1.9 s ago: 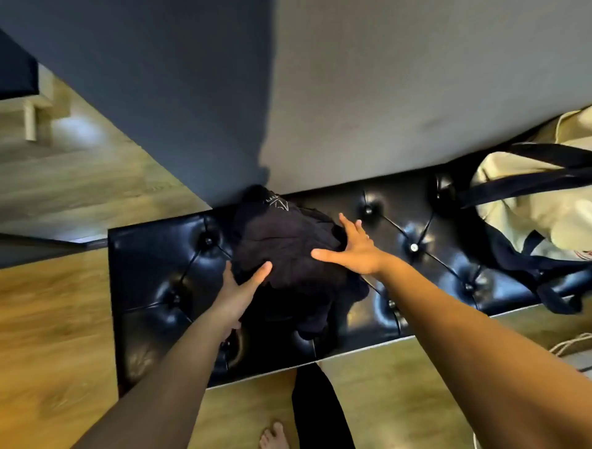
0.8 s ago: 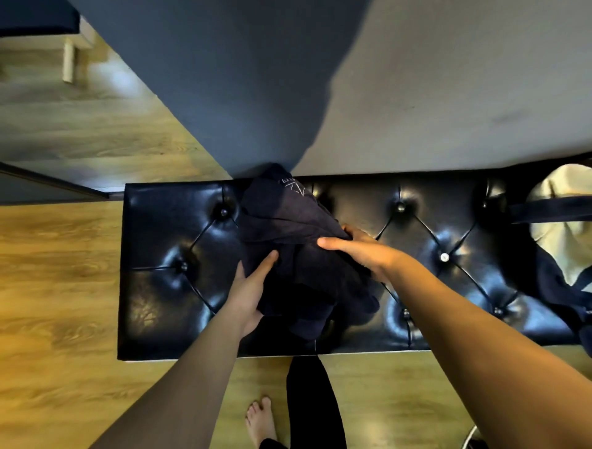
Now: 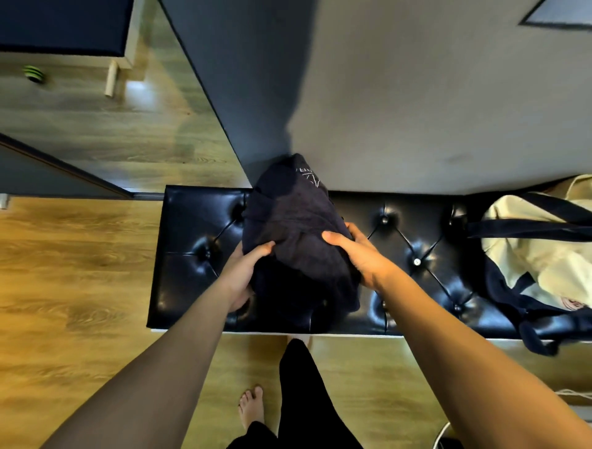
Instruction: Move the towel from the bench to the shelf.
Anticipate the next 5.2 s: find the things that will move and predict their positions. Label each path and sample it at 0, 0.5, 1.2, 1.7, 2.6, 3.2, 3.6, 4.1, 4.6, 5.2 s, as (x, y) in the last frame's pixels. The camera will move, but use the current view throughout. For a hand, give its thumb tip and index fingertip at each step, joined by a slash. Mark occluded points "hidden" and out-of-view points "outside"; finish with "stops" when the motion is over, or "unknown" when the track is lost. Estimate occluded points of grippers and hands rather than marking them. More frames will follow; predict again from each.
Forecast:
bundle of navy towels: (298, 241) (228, 250) outside outside hidden hidden hidden hidden hidden hidden
left hand: (272, 245)/(271, 235) (194, 276)/(192, 262) outside outside unknown
right hand: (319, 237)/(325, 228) (252, 254)/(267, 233) outside outside unknown

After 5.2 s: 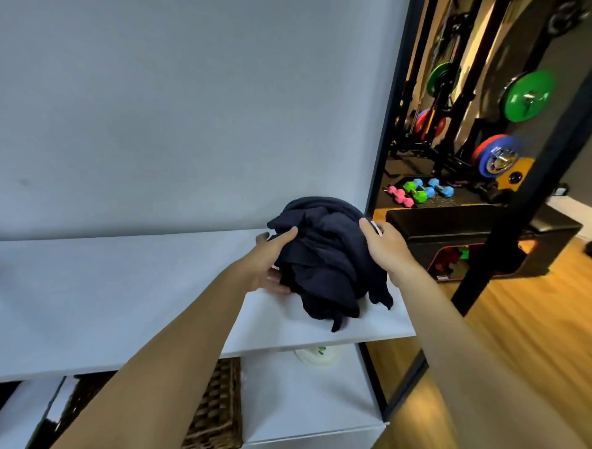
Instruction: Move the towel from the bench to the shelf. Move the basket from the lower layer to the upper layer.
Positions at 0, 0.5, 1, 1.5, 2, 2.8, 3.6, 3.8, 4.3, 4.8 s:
bundle of navy towels: (328, 257) (326, 261) (328, 242) stops
empty wicker basket: (199, 407) (199, 407) (199, 407) (199, 407) (171, 394) (160, 410) outside outside outside outside
left hand: (299, 227)/(272, 229) (311, 286)/(303, 228) (149, 340)/(127, 297) outside (24, 437)/(39, 438) outside unknown
right hand: (359, 214)/(371, 216) (309, 254)/(325, 215) (161, 358)/(169, 299) (151, 448)/(169, 408) (224, 403)/(229, 403) (220, 440)/(211, 435) outside outside outside (3, 263)/(6, 248)

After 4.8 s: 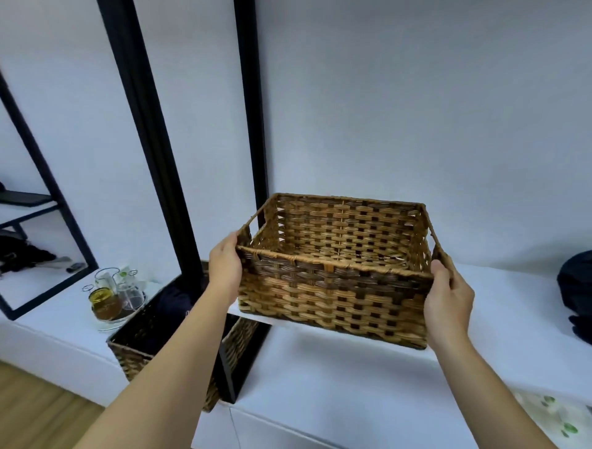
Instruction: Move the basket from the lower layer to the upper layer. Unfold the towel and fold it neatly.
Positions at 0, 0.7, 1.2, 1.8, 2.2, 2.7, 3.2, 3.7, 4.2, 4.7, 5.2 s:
empty wicker basket: (338, 268) (318, 246) (317, 243) (280, 239) stops
navy towel with white logo: hidden hidden hidden hidden outside outside outside outside outside outside (568, 210)
left hand: (231, 233)/(252, 239) (222, 210)/(235, 214) (310, 235)/(294, 223) (505, 301)/(503, 269) outside outside outside outside outside outside outside/(586, 152)
right hand: (438, 261)/(425, 250) (391, 231)/(387, 221) (368, 250)/(372, 230) (518, 284)/(518, 268) outside outside outside outside outside outside outside

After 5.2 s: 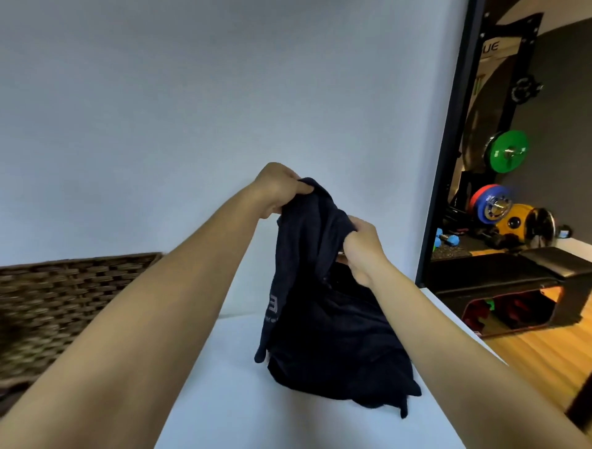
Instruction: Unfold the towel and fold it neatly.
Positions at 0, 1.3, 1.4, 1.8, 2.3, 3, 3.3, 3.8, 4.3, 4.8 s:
navy towel with white logo: (303, 250) (311, 267) (299, 264) (243, 296) (236, 360) (188, 427) (181, 424) (237, 244) (234, 358) (209, 386)
left hand: (307, 189)/(302, 191) (292, 212)/(302, 221) (271, 194)/(284, 205) (176, 236)/(182, 227) (146, 323)/(169, 302) (6, 312)/(45, 278) (10, 267)/(49, 242) (81, 175)/(115, 151) (244, 409)/(245, 395) (137, 401)/(141, 395)
right hand: (336, 228)/(327, 235) (365, 224)/(356, 226) (353, 206)/(344, 215) (299, 234)/(296, 226) (302, 288)/(295, 287) (314, 282)/(322, 268) (335, 241)/(327, 223) (345, 170)/(342, 144) (237, 407)/(225, 398) (253, 407)/(255, 379)

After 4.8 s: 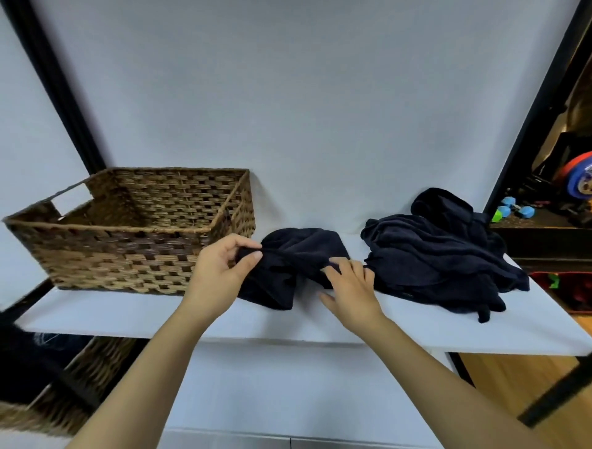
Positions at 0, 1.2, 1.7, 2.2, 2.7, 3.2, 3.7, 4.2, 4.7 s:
navy towel with white logo: (294, 262) (295, 291) (303, 292) (306, 299) (308, 299) (303, 304) (301, 304) stops
left hand: (254, 252)/(258, 247) (309, 242)/(310, 254) (313, 227)/(307, 211) (330, 237)/(339, 243) (326, 236)/(334, 233) (318, 220)/(326, 230) (321, 219)/(335, 228) (323, 223)/(331, 223) (324, 220)/(336, 213)
right hand: (321, 289)/(322, 272) (326, 263)/(325, 248) (344, 231)/(333, 231) (346, 236)/(339, 234) (345, 238)/(340, 241) (340, 237)/(336, 236) (337, 219)/(335, 218) stops

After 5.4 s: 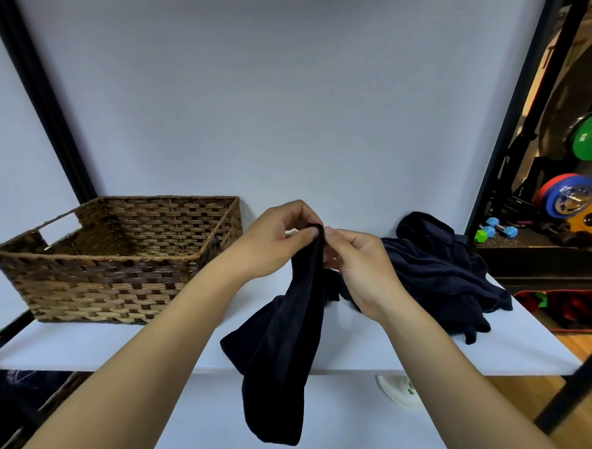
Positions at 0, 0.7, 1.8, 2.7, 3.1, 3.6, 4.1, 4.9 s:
navy towel with white logo: (285, 338) (252, 275) (278, 246) (289, 222) (325, 250) (336, 200) (341, 278) (280, 288)
left hand: (312, 226)/(319, 226) (213, 126)/(217, 123) (140, 156)/(152, 148) (160, 136)/(153, 136) (207, 154)/(207, 158) (254, 181)/(247, 176) (248, 327)/(254, 322) (248, 324)/(250, 318)
right hand: (320, 228)/(307, 240) (290, 300)/(304, 300) (408, 148)/(418, 152) (463, 115)/(461, 117) (429, 136)/(434, 140) (428, 165)/(428, 176) (421, 285)/(425, 292) (260, 318)/(256, 310)

